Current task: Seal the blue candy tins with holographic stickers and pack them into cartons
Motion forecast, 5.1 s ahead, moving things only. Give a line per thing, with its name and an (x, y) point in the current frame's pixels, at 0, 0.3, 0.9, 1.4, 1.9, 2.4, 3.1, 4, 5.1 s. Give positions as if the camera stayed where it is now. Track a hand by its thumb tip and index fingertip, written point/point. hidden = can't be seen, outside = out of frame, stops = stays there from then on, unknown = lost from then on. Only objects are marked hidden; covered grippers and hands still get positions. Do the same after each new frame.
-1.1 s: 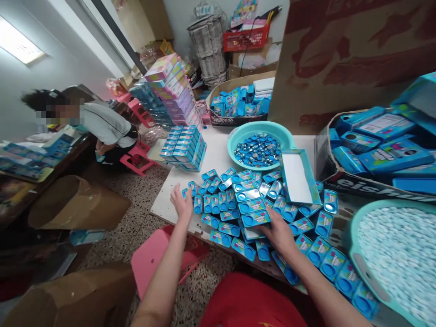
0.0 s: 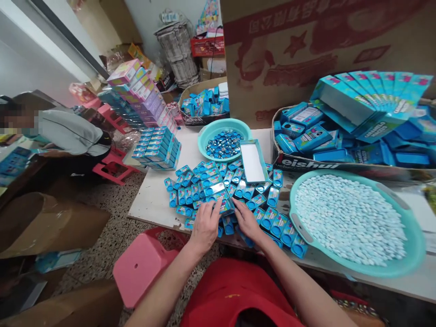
teal display carton: (219, 200) (220, 201) (214, 193) (192, 184) stops
teal display carton: (253, 162) (253, 162) (253, 162) (251, 156) (249, 191) (246, 193) stops
blue candy tin: (219, 208) (222, 208) (216, 209) (194, 196) stops
bunch of blue candy tins: hidden hidden hidden hidden hidden hidden (273, 237) (269, 246) (262, 241)
left hand: (217, 214)/(222, 198) (223, 215)/(226, 201) (202, 181)/(201, 175) (177, 184)/(172, 180) (199, 234)/(198, 214) (197, 230)/(204, 217) (268, 246)/(273, 239) (262, 254)/(267, 255) (250, 246)/(274, 225)
right hand: (234, 209)/(228, 197) (236, 211)/(230, 200) (216, 183)/(216, 174) (239, 163)/(250, 151) (258, 194)/(260, 189) (229, 251)/(223, 243) (299, 257)/(303, 244) (260, 254)/(272, 237) (260, 208)/(250, 209)

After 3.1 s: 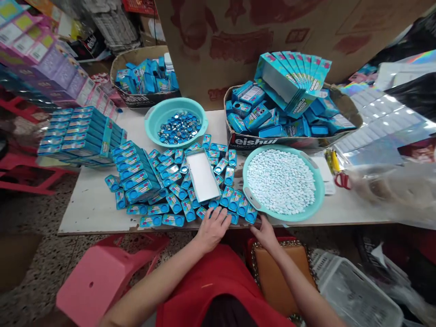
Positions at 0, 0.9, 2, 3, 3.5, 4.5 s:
teal display carton: (202, 176) (202, 176) (202, 176) (202, 176) (202, 176) (204, 186)
bunch of blue candy tins: (228, 215) (226, 223) (211, 225) (195, 152) stops
bunch of blue candy tins: hidden hidden hidden (179, 217) (177, 224) (195, 174)
left hand: (225, 224)/(229, 216) (220, 232)/(226, 232) (198, 234)/(218, 207) (173, 226)/(169, 218) (190, 228)/(174, 225) (199, 185)/(195, 158)
right hand: (250, 224)/(253, 213) (220, 232)/(229, 214) (210, 193)/(203, 194) (197, 229)/(196, 218) (195, 237)/(190, 221) (214, 192)/(212, 183)

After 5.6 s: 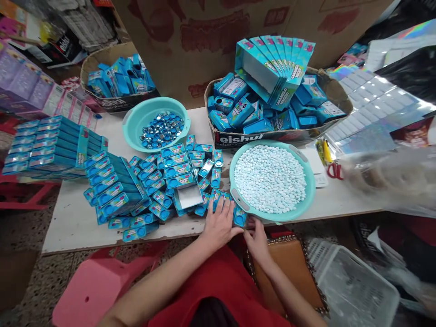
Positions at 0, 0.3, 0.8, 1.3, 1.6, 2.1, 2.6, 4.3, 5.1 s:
teal display carton: (185, 184) (185, 184) (185, 184) (186, 185) (185, 182) (184, 180) (183, 181) (207, 165) (207, 165)
teal display carton: hidden hidden hidden hidden hidden hidden hidden (287, 66) (324, 130)
stack of nested teal cartons: (274, 69) (274, 69) (274, 69) (274, 69) (274, 69) (274, 69) (274, 69) (247, 66) (253, 73)
bunch of blue candy tins: (236, 214) (236, 216) (234, 240) (186, 201) (189, 193) (187, 192) (184, 193) hidden hidden
left hand: (241, 226)/(235, 203) (241, 232)/(239, 211) (229, 252)/(233, 234) (189, 208)/(182, 181) (192, 203)/(193, 178) (182, 201)/(191, 181) (162, 174)/(163, 165) (274, 58)/(251, 58) (270, 66)/(247, 70)
right hand: (245, 227)/(246, 218) (236, 222)/(233, 209) (233, 245)/(231, 228) (206, 203)/(204, 185) (204, 198)/(198, 185) (200, 198)/(194, 186) (190, 173)/(192, 162) (272, 80)/(295, 68) (329, 162)/(312, 150)

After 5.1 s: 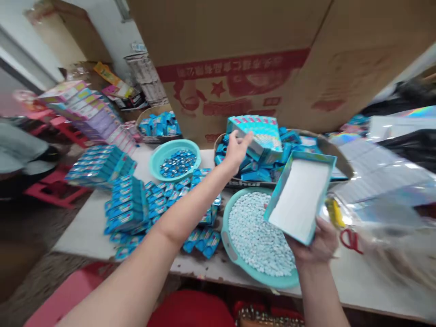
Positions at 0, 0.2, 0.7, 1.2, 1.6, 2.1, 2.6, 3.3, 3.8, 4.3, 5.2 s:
teal display carton: (300, 197) (243, 256) (191, 276) (163, 223) (171, 217) (172, 218) (172, 216) (157, 216) (164, 214) (171, 219) (170, 220)
bunch of blue candy tins: hidden hidden hidden (102, 225) (102, 225) (96, 223) (111, 209) (101, 219) (46, 231) (165, 198) (164, 195)
left hand: (253, 144)/(241, 140) (238, 237)/(230, 209) (127, 277)/(117, 256) (116, 272)/(132, 249) (109, 236)/(99, 225) (96, 227)/(94, 222) (118, 218)/(115, 203) (111, 223)/(104, 210) (48, 234)/(42, 207) (166, 216)/(179, 190) (108, 258)/(116, 243)
right hand: (303, 230)/(293, 212) (252, 277)/(246, 256) (197, 272)/(202, 259) (167, 222)/(173, 210) (176, 218)/(181, 209) (176, 219)/(182, 210) (176, 218)/(182, 209) (148, 236)/(164, 220) (156, 236)/(176, 217) (164, 235)/(185, 217) (132, 266)/(136, 246)

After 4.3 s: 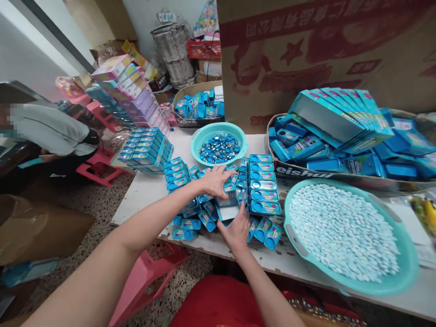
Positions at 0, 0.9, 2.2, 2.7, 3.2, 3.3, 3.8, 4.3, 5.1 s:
bunch of blue candy tins: (185, 229) (183, 231) (183, 230) (192, 245) (197, 241) (201, 239) (192, 239) (190, 237) (226, 195)
left hand: (226, 198)/(237, 172) (168, 231)/(172, 218) (189, 235)/(170, 222) (191, 256)/(186, 227) (196, 262)/(185, 232) (196, 263)/(187, 232) (190, 252)/(182, 226) (188, 250)/(188, 226) (229, 211)/(225, 180)
right hand: (221, 216)/(243, 201) (192, 242)/(194, 223) (182, 259)/(185, 238) (195, 259)/(201, 240) unknown

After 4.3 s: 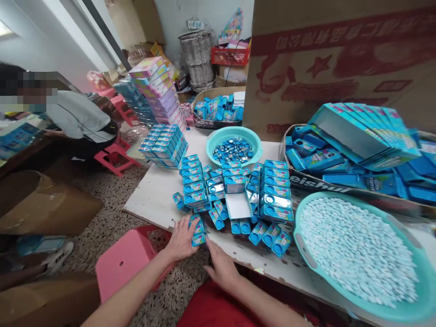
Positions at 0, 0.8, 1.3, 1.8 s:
bunch of blue candy tins: (198, 231) (241, 194) (243, 199) (239, 203)
left hand: (195, 242)/(197, 219) (241, 210)/(240, 179) (244, 213)/(249, 185) (250, 173)/(237, 157)
right hand: (208, 260)/(206, 234) (253, 225)/(244, 213) (251, 231)/(243, 220) (236, 218)/(253, 201)

